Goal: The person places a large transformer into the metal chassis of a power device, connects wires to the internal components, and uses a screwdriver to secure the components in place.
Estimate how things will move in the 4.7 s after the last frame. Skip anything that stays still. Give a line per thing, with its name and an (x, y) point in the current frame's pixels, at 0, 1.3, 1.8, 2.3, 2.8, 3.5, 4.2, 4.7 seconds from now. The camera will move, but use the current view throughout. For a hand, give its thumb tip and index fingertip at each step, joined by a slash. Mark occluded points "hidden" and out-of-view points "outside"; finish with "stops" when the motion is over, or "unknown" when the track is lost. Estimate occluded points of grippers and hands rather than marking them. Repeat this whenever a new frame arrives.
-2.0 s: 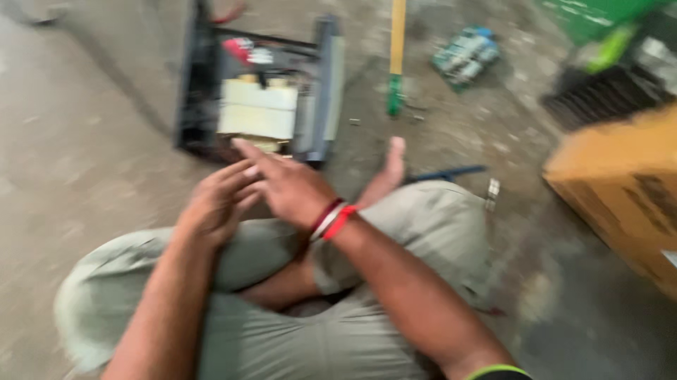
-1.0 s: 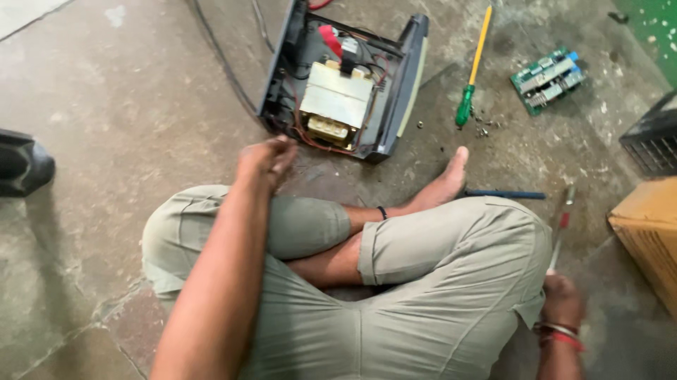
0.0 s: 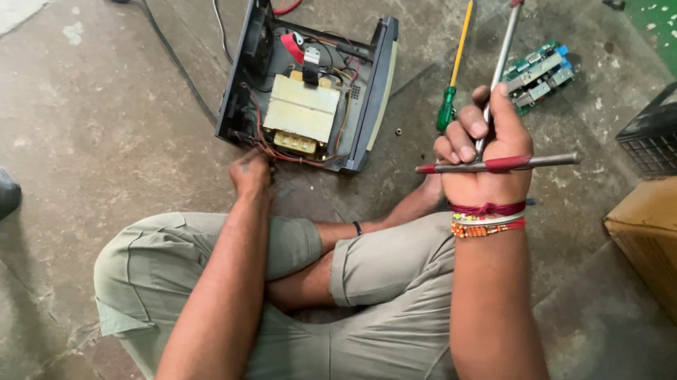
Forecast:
T-handle socket wrench with red tape: (491, 100) (474, 99) (462, 100) (378, 134) (401, 122) (414, 124) (406, 121) (402, 124)
left hand: (266, 151)/(269, 146) (279, 151)/(273, 143) stops
right hand: (508, 91)/(485, 98) (490, 94)/(468, 103) (482, 94)/(460, 102) (406, 138)/(382, 126) (432, 129)/(408, 116) (439, 123)/(417, 115) (435, 122)/(413, 114) (431, 121)/(410, 114)

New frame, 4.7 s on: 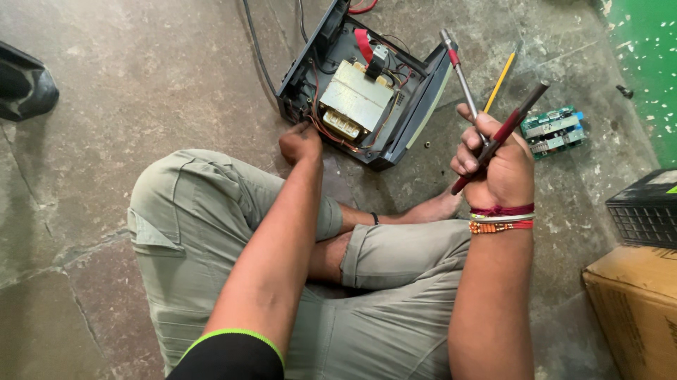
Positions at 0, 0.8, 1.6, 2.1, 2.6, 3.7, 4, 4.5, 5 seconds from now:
T-handle socket wrench with red tape: (472, 106) (472, 105) (468, 107) (467, 106) (469, 104) (377, 144) (336, 142) (337, 132) (314, 104)
left hand: (310, 128)/(307, 125) (315, 125)/(310, 122) (315, 126)/(311, 119) (316, 127)/(312, 122) (312, 128)/(310, 120) (295, 139)/(299, 130) (289, 154)/(292, 142) (313, 128)/(314, 126) (313, 114)/(320, 110)
right hand: (486, 117)/(464, 110) (487, 117)/(465, 110) (481, 117)/(461, 111) (481, 117)/(462, 111) (483, 116)/(462, 111) (391, 154)/(393, 140) (348, 151)/(355, 145) (315, 140)/(319, 133) (299, 98)/(309, 88)

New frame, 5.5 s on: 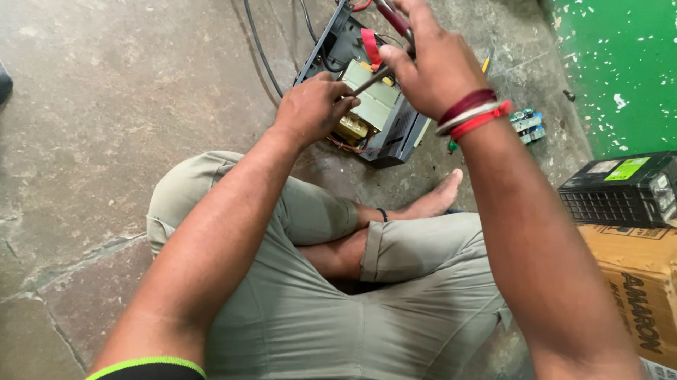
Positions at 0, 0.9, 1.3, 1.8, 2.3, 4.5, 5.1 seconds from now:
right hand: (387, 50)/(402, 1) (400, 45)/(429, 41) unknown

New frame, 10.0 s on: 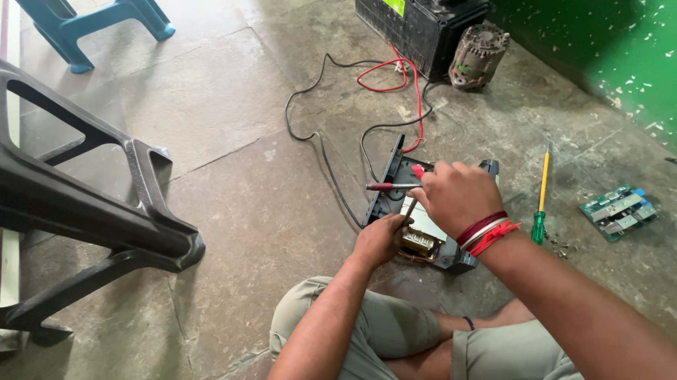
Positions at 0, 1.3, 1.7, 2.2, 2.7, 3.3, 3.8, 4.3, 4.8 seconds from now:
T-handle socket wrench with red tape: (411, 205) (414, 203) (412, 206) (414, 210) (472, 223) outside outside outside (671, 246)
left hand: (404, 229)/(410, 222) (402, 229)/(407, 220) (402, 227)/(403, 219) (402, 233)/(402, 228) (423, 238)/(420, 229) (475, 287)/(473, 281) (475, 253)/(473, 251) (409, 284)/(406, 280) (412, 252)/(404, 251)
right hand: (410, 195)/(432, 188) (409, 210)/(418, 187) (402, 178)/(418, 182) (402, 187)/(418, 155) (452, 212)/(446, 192) outside outside outside outside

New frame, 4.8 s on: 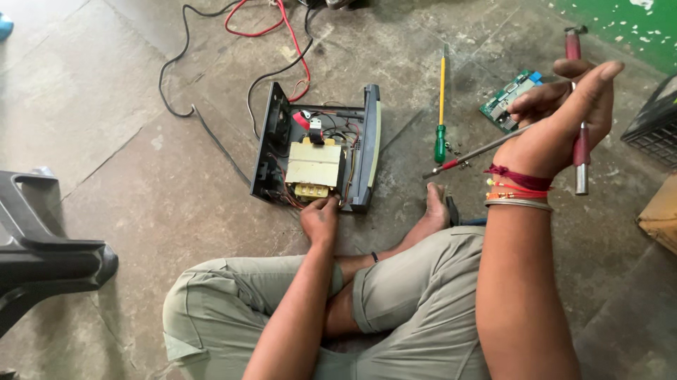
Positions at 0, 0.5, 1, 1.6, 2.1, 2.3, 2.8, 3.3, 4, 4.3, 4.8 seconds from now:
T-handle socket wrench with red tape: (508, 137) (510, 132) (503, 135) (499, 141) (494, 144) (494, 145) (491, 145) (490, 147) (492, 147) (506, 145) (502, 145)
left hand: (335, 197)/(331, 198) (334, 206)/(333, 208) (332, 201)/(329, 208) (335, 199)/(335, 211) (335, 203)/(328, 212) (336, 201)/(327, 211) (335, 205)/(327, 205) (338, 203)/(331, 207) stops
right hand: (610, 84)/(555, 79) (611, 73)/(551, 72) (602, 75)/(545, 75) (598, 82)/(544, 78) (594, 86)/(541, 83) (595, 87)/(541, 82) (589, 89)/(540, 82) (590, 85)/(542, 83) (584, 87)/(546, 81) (513, 95)/(506, 107) (596, 73)/(554, 71)

